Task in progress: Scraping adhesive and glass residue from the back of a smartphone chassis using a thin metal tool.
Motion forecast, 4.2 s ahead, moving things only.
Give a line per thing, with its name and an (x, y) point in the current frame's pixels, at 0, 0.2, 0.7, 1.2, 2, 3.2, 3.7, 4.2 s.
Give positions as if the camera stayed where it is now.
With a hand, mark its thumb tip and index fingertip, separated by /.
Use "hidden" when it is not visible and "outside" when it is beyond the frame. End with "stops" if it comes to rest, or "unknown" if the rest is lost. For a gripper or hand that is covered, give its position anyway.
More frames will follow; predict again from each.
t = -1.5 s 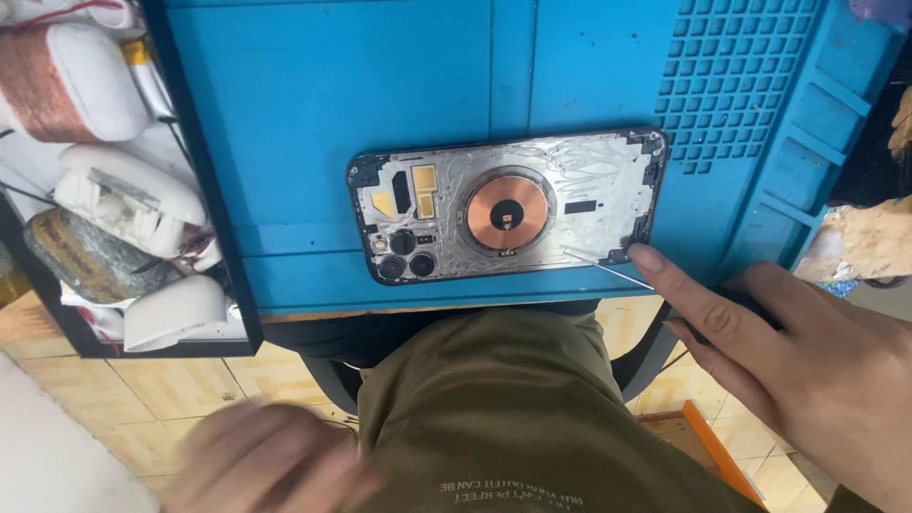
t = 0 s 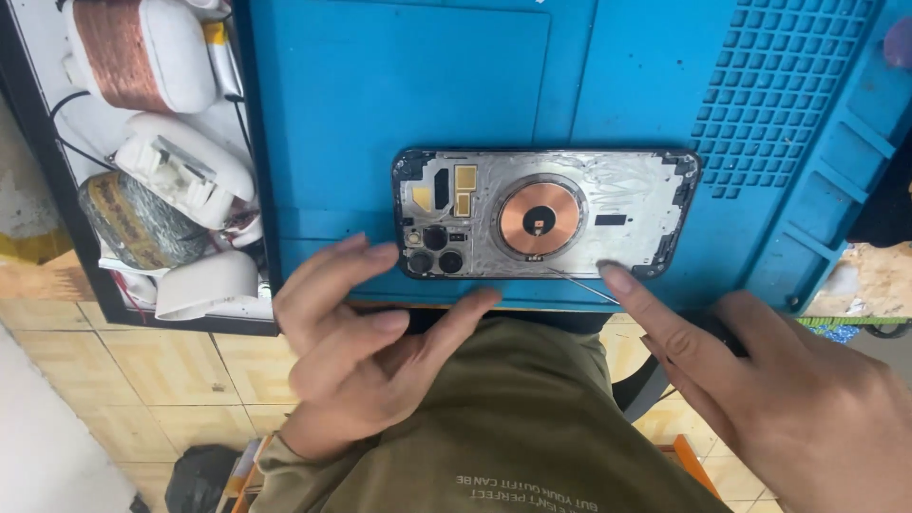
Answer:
black-handled tool with thin metal shaft: (701, 328) (692, 328) (694, 325) (689, 322) (677, 324) (664, 323) (657, 324) (656, 325)
left hand: (486, 306)/(387, 331) (489, 290)/(376, 309) (491, 284)/(371, 306) (492, 282)/(374, 304) (487, 282)/(383, 306) (485, 284)/(387, 303) (486, 287)/(390, 297) (496, 284)/(373, 302)
right hand: (664, 370)/(621, 279) (671, 367)/(624, 279) (664, 364)/(626, 277) (657, 354)/(619, 278) (649, 353)/(606, 282) (626, 348)/(589, 276) (621, 347)/(581, 275) (619, 347)/(576, 275)

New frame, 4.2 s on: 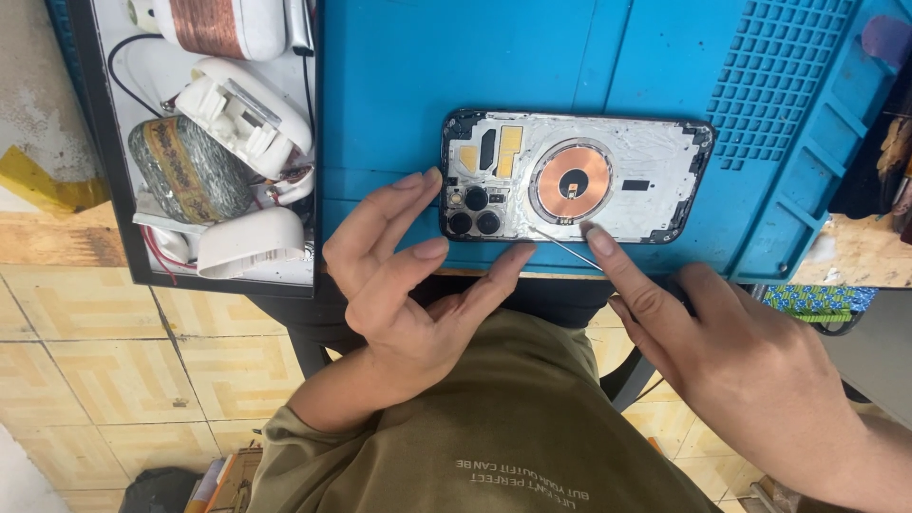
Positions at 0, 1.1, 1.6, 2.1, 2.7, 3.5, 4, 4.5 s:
left hand: (528, 248)/(432, 248) (515, 253)/(439, 242) stops
right hand: (629, 317)/(594, 245) (632, 320)/(590, 245) (634, 318)/(588, 247) (629, 318)/(584, 245) (626, 318)/(581, 244) (619, 319)/(580, 241) (613, 318)/(586, 235) (605, 316)/(581, 235)

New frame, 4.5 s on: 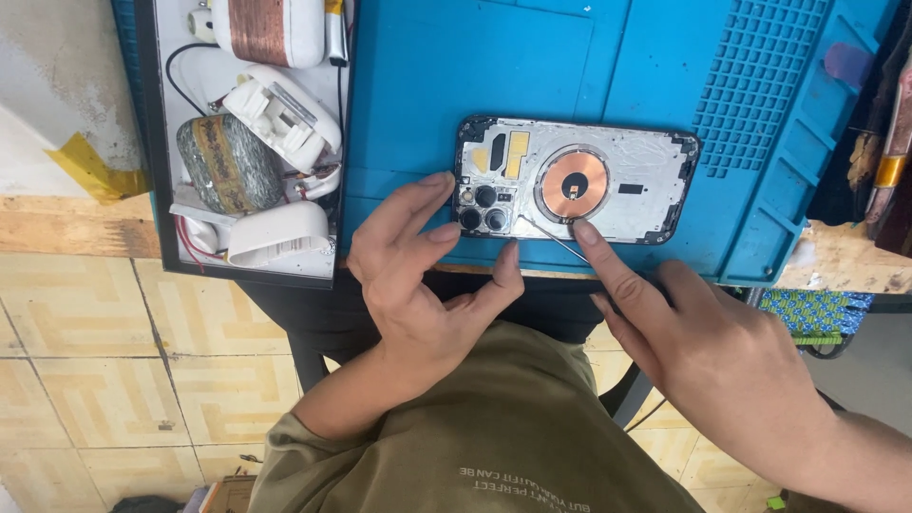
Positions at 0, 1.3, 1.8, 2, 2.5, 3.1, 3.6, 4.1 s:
black-handled tool with thin metal shaft: (650, 286) (639, 295) (639, 297) (624, 296) (616, 299) (621, 320) (624, 326) (613, 333)
left hand: (514, 249)/(447, 230) (534, 245)/(410, 158) (537, 242)/(417, 151) (536, 242)/(424, 150) (543, 249)/(434, 155) (545, 248)/(444, 148) (544, 239)/(431, 138) (537, 245)/(439, 145)
right hand: (602, 314)/(579, 235) (595, 312)/(579, 237) (594, 317)/(585, 237) (582, 312)/(577, 235) (573, 311)/(572, 237) (589, 319)/(585, 250) (583, 325)/(588, 256) (582, 330)/(581, 262)

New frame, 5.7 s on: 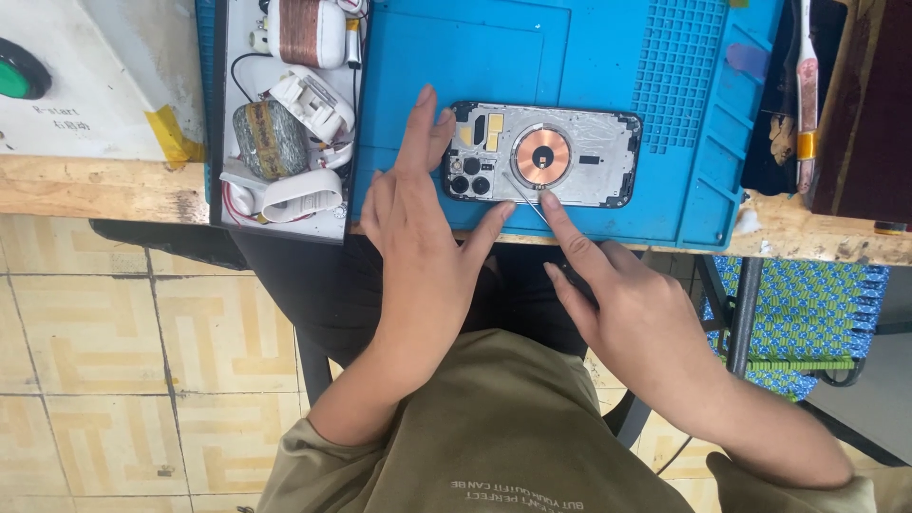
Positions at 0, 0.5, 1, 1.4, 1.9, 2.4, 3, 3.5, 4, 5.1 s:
black-handled tool with thin metal shaft: (577, 276) (572, 274) (577, 277) (573, 278) (566, 275) (582, 286) (583, 303) (587, 309) (565, 294) (582, 416)
left hand: (511, 200)/(426, 106) (512, 201)/(428, 108) (512, 199)/(424, 104) (514, 196)/(432, 104) (511, 201)/(443, 107) (517, 203)/(449, 106) (516, 206)/(453, 109) (513, 204)/(447, 112) (510, 208)/(433, 113) (493, 413)/(493, 422)
right hand: (551, 279)/(549, 199) (542, 275)/(546, 197) (551, 278)/(547, 207) (549, 277)/(544, 205) (538, 274)/(538, 200) (554, 285)/(550, 217) (553, 306)/(562, 241) (556, 312)/(568, 239) (536, 300)/(539, 224) (558, 435)/(517, 392)

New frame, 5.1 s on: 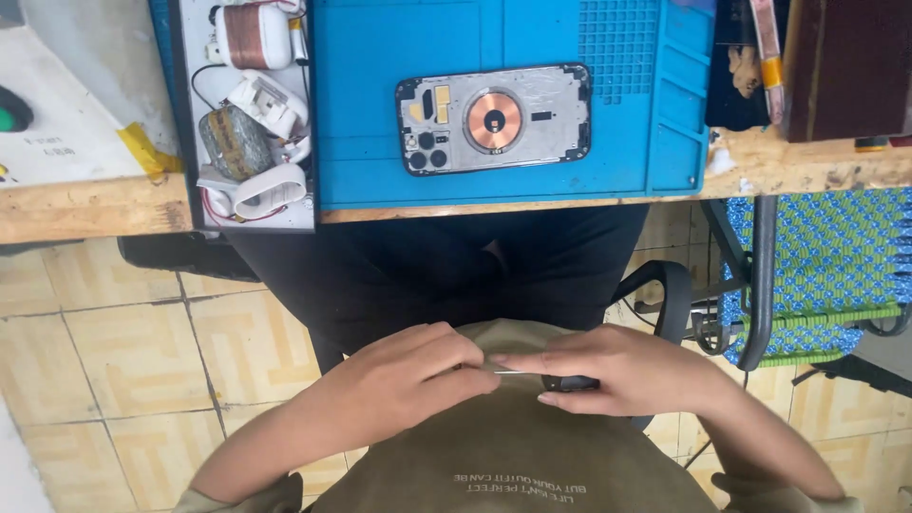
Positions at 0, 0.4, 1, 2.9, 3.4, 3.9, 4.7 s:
black-handled tool with thin metal shaft: (564, 380) (550, 405) (532, 413) (465, 386) (513, 395) (516, 389) (501, 369)
left hand: (476, 385)/(479, 395) (482, 397)/(463, 411) (445, 425)/(455, 425) (486, 328)/(503, 310) (545, 352)/(552, 326) (549, 352)/(550, 341) (540, 346)/(531, 347)
right hand: (545, 402)/(498, 363) (528, 429)/(485, 389) (526, 445)/(474, 411) unknown

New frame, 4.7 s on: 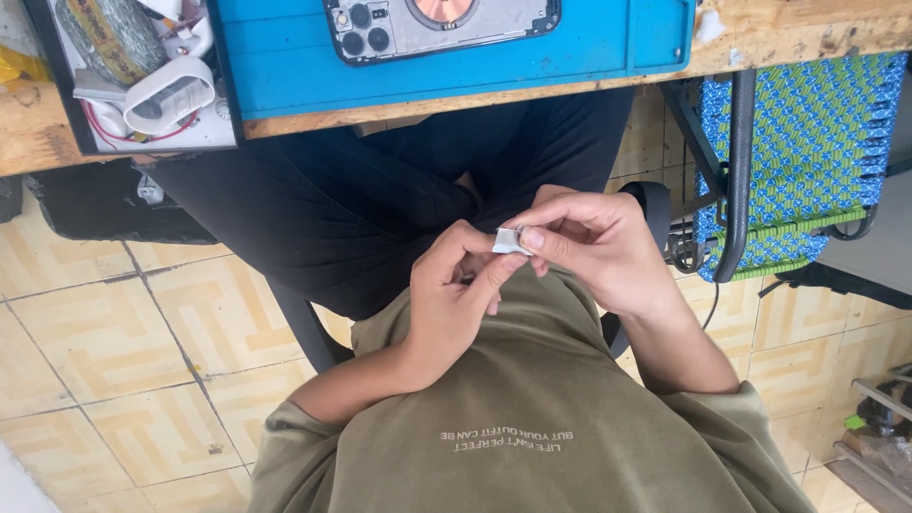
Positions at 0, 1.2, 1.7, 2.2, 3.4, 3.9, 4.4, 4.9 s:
black-handled tool with thin metal shaft: (475, 285) (472, 295) (468, 319) (465, 324) (442, 301) (416, 257) (439, 284) (527, 213)
small silver razor blade: (512, 242) (502, 251) (498, 261) (496, 254) hidden hidden hidden hidden
left hand: (516, 255)/(506, 258) (511, 262)/(498, 259) (505, 274)/(496, 261) (497, 266)/(492, 256) (447, 220)/(472, 223) (362, 218)/(388, 219) (362, 224)/(380, 222) outside
right hand: (523, 237)/(512, 228) (509, 245)/(498, 232) (508, 256)/(497, 247) (504, 251)/(494, 241) outside (432, 314)/(431, 176) (424, 312)/(414, 229) (530, 235)/(493, 193)

